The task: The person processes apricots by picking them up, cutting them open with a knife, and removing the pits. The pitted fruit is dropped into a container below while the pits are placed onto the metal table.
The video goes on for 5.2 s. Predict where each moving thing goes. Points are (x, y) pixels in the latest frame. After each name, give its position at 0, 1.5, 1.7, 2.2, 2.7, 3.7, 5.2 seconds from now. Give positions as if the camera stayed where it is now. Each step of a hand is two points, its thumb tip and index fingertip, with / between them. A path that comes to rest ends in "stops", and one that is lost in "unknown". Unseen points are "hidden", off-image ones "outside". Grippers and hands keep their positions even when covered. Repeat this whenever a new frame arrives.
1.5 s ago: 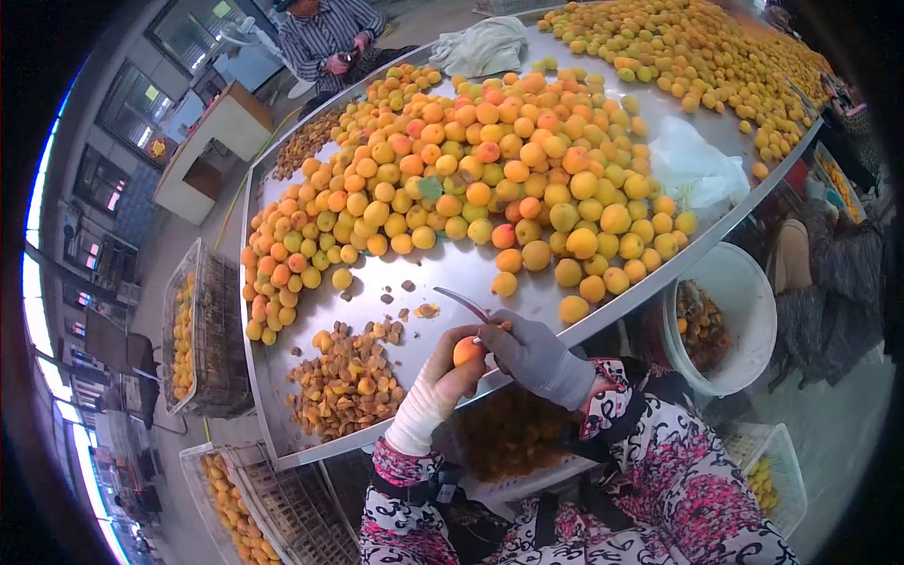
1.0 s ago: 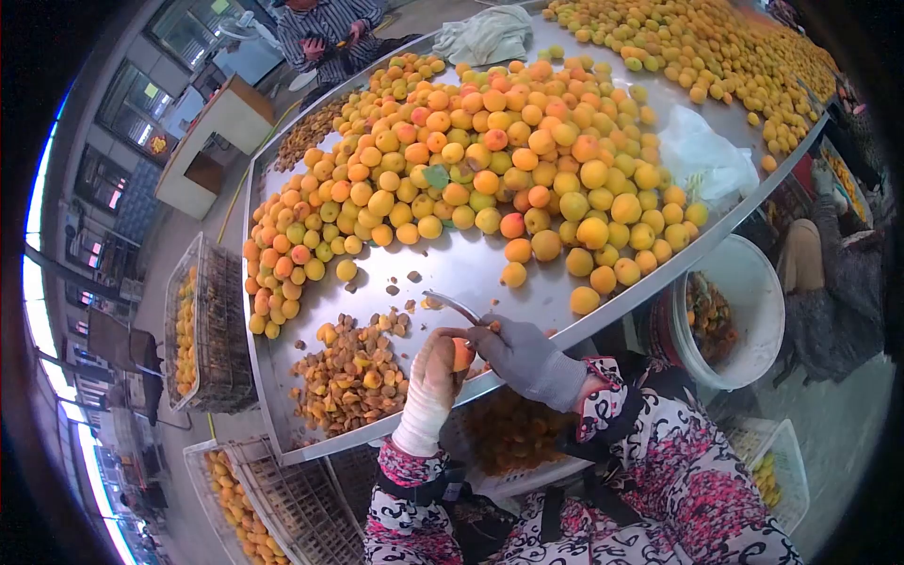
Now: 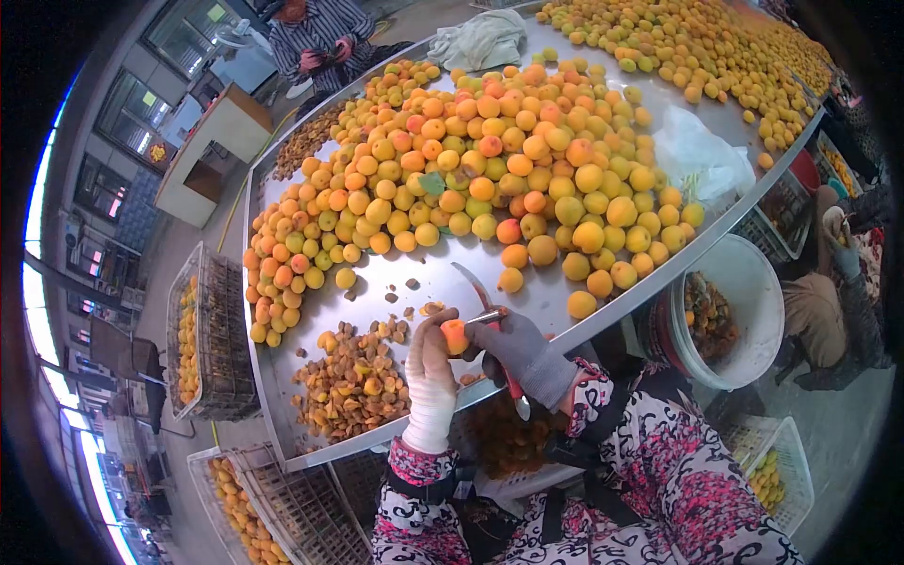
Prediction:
red-handled curved knife: (494, 319) (468, 357) (475, 356) (491, 316) (477, 316) hidden (500, 329)
orange apricot: (453, 336) (440, 337) (442, 334) (447, 331) (443, 344) (500, 425) hidden
golden-orange apricot: (514, 256) (514, 256) (514, 256) (514, 256) (514, 256) (514, 256) (461, 334)
left hand: (438, 328)/(445, 309) (420, 324)/(446, 314) (426, 335)/(450, 312) (451, 351)/(436, 303) (441, 352)/(428, 305) (492, 426)/(494, 408) (456, 341)/(444, 311)
right hand: (469, 326)/(471, 339) (457, 368)/(469, 362) (459, 352)/(460, 363) (464, 336)/(473, 339) (470, 339)/(477, 310) (507, 436)/(494, 393) (477, 331)/(473, 323)

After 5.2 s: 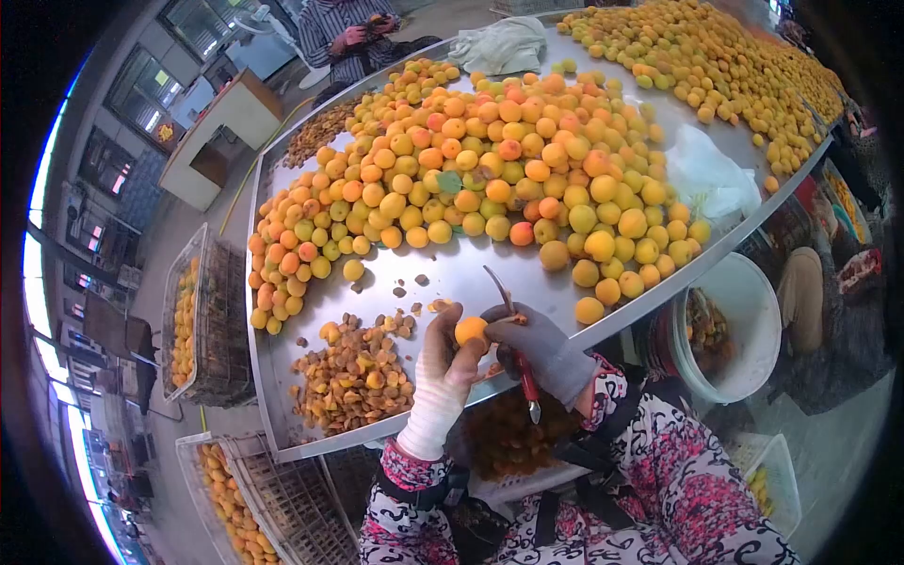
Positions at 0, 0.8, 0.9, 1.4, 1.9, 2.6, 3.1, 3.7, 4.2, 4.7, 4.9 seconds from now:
red-handled curved knife: (514, 328) (524, 331) (512, 337) (487, 348) (494, 356) (484, 353) (482, 352) (477, 345) (481, 351) (507, 317) (516, 317)
golden-orange apricot: (472, 332) (440, 333) (435, 331) (426, 336) (430, 348) (449, 319) (441, 319) (443, 325) (459, 329) (451, 324) (485, 338)
left hand: (471, 336)/(459, 307) (443, 353)/(441, 305) (437, 347)/(435, 305) (430, 348)/(432, 308) (437, 362)/(437, 324) (428, 320)/(465, 310) (455, 327)/(454, 311) (443, 325)/(439, 314) (438, 317)/(457, 316) (457, 328)/(445, 312) (496, 347)/(492, 321)
right hand: (492, 328)/(486, 321) (506, 308)/(505, 320) (497, 324)/(493, 330) (480, 362)/(494, 353) (487, 371)/(495, 367) (473, 362)/(484, 359) (475, 357)/(471, 344) (473, 360)/(485, 350) (472, 364)/(483, 346) (481, 333)/(493, 335) (492, 323)/(493, 325)

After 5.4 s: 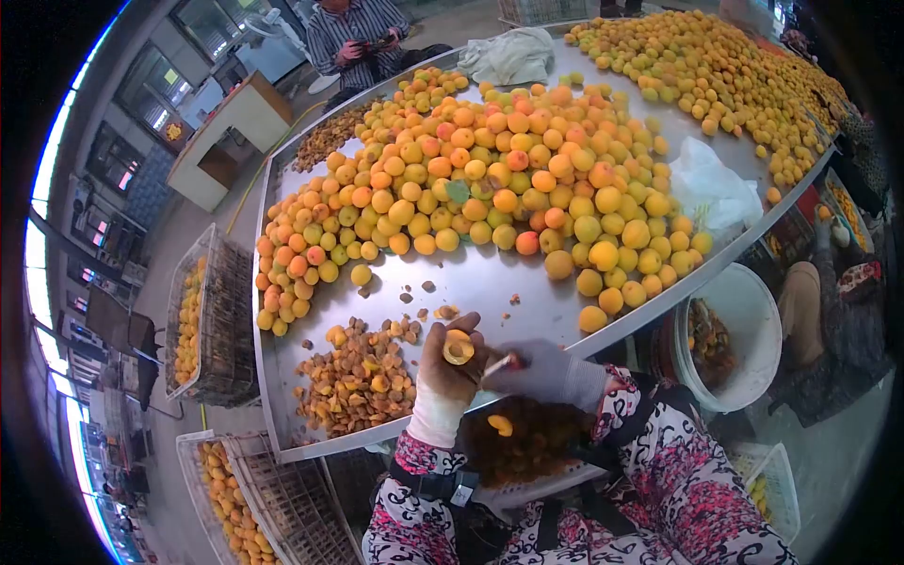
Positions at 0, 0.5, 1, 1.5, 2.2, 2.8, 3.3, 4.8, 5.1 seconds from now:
red-handled curved knife: (508, 362) (498, 321) (531, 301) (596, 251) (578, 255) (474, 351) (463, 333) (514, 309) (503, 337)
golden-orange apricot: (458, 346) (487, 366) (478, 340) (512, 361) (506, 369) hidden hidden hidden hidden
yellow apricot: hidden hidden (513, 358) hidden hidden hidden hidden (478, 334) (444, 331)
left hand: (435, 327)/(469, 318) (460, 319)/(499, 326) (447, 322)/(493, 322) (489, 336)/(533, 350) (485, 331)/(524, 351) (490, 322)/(519, 314) (452, 312)/(472, 314) (482, 351)/(479, 310) (437, 341)/(447, 307)
right hand: (486, 378)/(488, 368) (483, 348)/(488, 343) (501, 313)/(499, 318) (572, 237)/(554, 259) (559, 239)/(548, 281) (452, 330)/(464, 332) (464, 353)/(479, 339) (494, 324)/(493, 324) (492, 352)/(500, 347)

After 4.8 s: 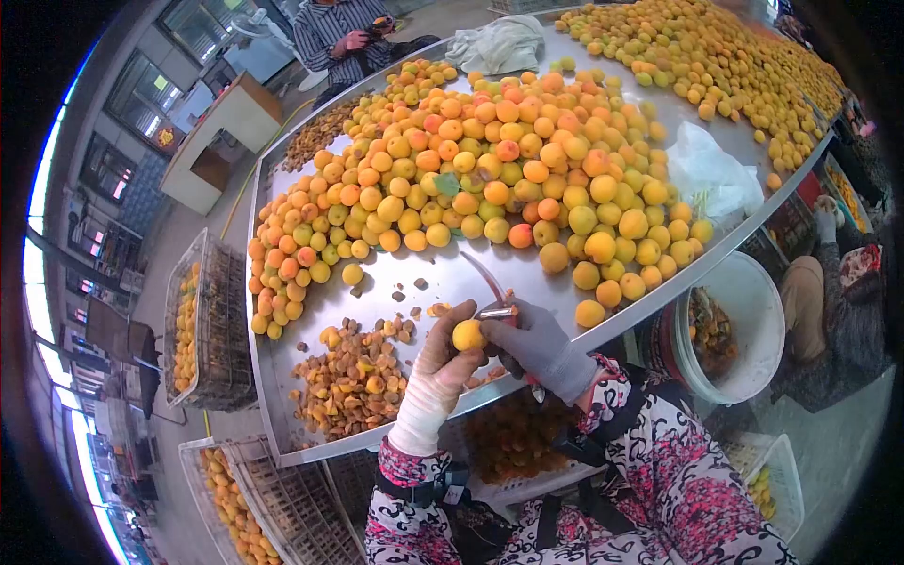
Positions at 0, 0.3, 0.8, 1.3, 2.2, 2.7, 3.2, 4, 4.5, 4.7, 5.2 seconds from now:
red-handled curved knife: (506, 308) (495, 338) (491, 353) (485, 350) (480, 353) (470, 359) (478, 351) (504, 307) (495, 320) (503, 325) (528, 283)
yellow apricot: (469, 335) (432, 333) (429, 329) (439, 327) (441, 328) (442, 337) (410, 334) (480, 343) (443, 349) (442, 350) (460, 348)
left hand: (473, 353)/(469, 310) (425, 346)/(436, 308) (414, 340)/(436, 305) (438, 337)/(439, 307) (432, 327)/(445, 316) (422, 325)/(447, 321) (401, 329)/(414, 315) (484, 339)/(486, 320) (418, 329)/(466, 328) (410, 328)/(462, 328) (434, 334)/(471, 324)
right hand: (484, 325)/(484, 324) (483, 354)/(493, 347) (481, 371)/(492, 366) (473, 363)/(483, 364) (467, 367)/(477, 366) (454, 367)/(465, 342) (463, 360)/(470, 374) (481, 310)/(486, 321) (469, 330)/(480, 348) (477, 324)/(478, 339) (500, 287)/(508, 310)

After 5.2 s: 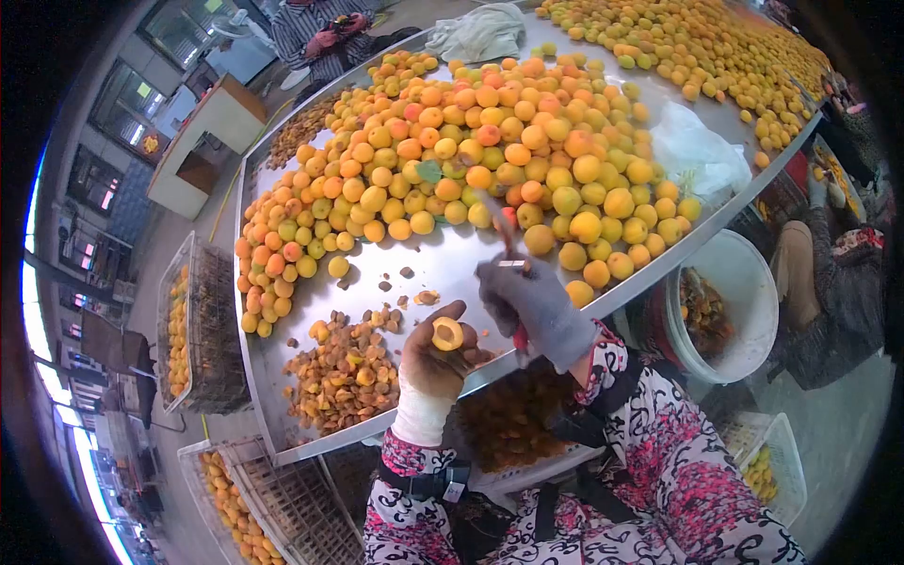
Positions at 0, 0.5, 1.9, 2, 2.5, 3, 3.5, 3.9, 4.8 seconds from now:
red-handled curved knife: (511, 263) (542, 244) (453, 324) (448, 320) (534, 237) (609, 210) (607, 210) (596, 219) (490, 281)
yellow apricot: (446, 333) (498, 343) hidden hidden (468, 386) hidden hidden hidden hidden
red-blushed apricot: (507, 218) (507, 218) (507, 218) (507, 218) (507, 218) (507, 218) (506, 218) (509, 258) (462, 318)
left hand: (420, 320)/(457, 309) (474, 320)/(508, 325) (451, 322)/(457, 309) (432, 315)/(450, 312) (467, 370)/(485, 367) (541, 312)/(534, 280) (507, 235)/(498, 200) (520, 273)/(512, 247) (457, 341)/(451, 301)
right hand: (482, 268)/(492, 292) (501, 239)/(506, 257) (449, 341)/(450, 317) (450, 343)/(453, 321) (506, 251)/(516, 253) (585, 211)/(579, 218) (586, 219)/(583, 225) (573, 227)/(574, 238) (467, 296)/(469, 307)

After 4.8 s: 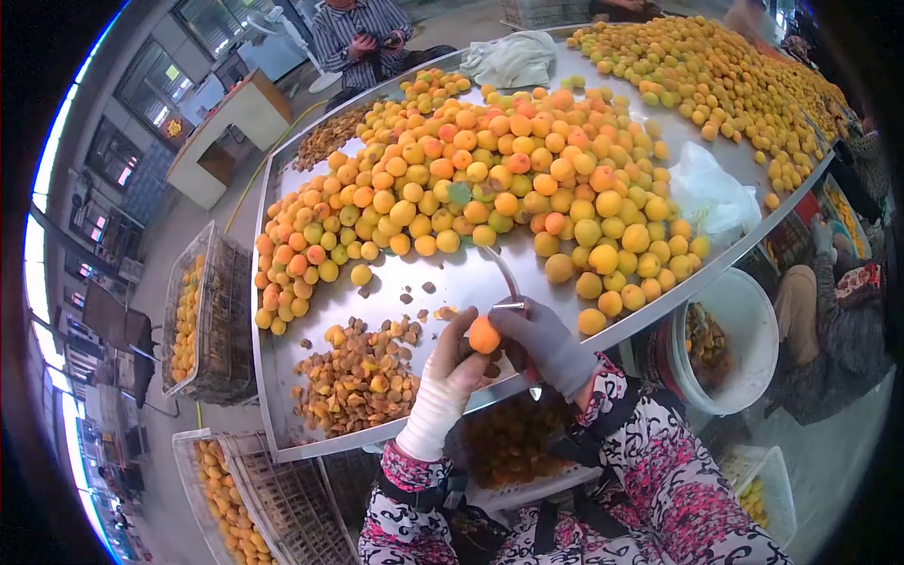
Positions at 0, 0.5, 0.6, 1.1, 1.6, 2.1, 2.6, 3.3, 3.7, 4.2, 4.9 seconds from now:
red-handled curved knife: (517, 302) (509, 335) (505, 347) (495, 357) (485, 357) (487, 349) (507, 318) (508, 323) (563, 282) (567, 263) (526, 277)
red-blushed apricot: (484, 335) (449, 332) (446, 330) (453, 332) (451, 334) (454, 331) (481, 347) (451, 350) (518, 363) (507, 353) (433, 322)
left hand: (482, 355)/(478, 318) (460, 346)/(448, 310) (455, 348)/(444, 306) (460, 340)/(457, 312) (430, 318)/(459, 316) (446, 346)/(460, 310) (484, 366)/(487, 333) (428, 329)/(461, 326) (501, 338)/(526, 347) (493, 329)/(512, 334) (450, 329)/(437, 305)
right hand: (495, 314)/(494, 324) (499, 345)/(508, 339) (498, 360)/(507, 352) (485, 369)/(495, 363) (476, 367)/(492, 355) (480, 349)/(472, 358) (488, 341)/(503, 328) (490, 342)/(490, 339) (525, 277)/(526, 287) (561, 243)/(549, 284) (499, 285)/(511, 302)

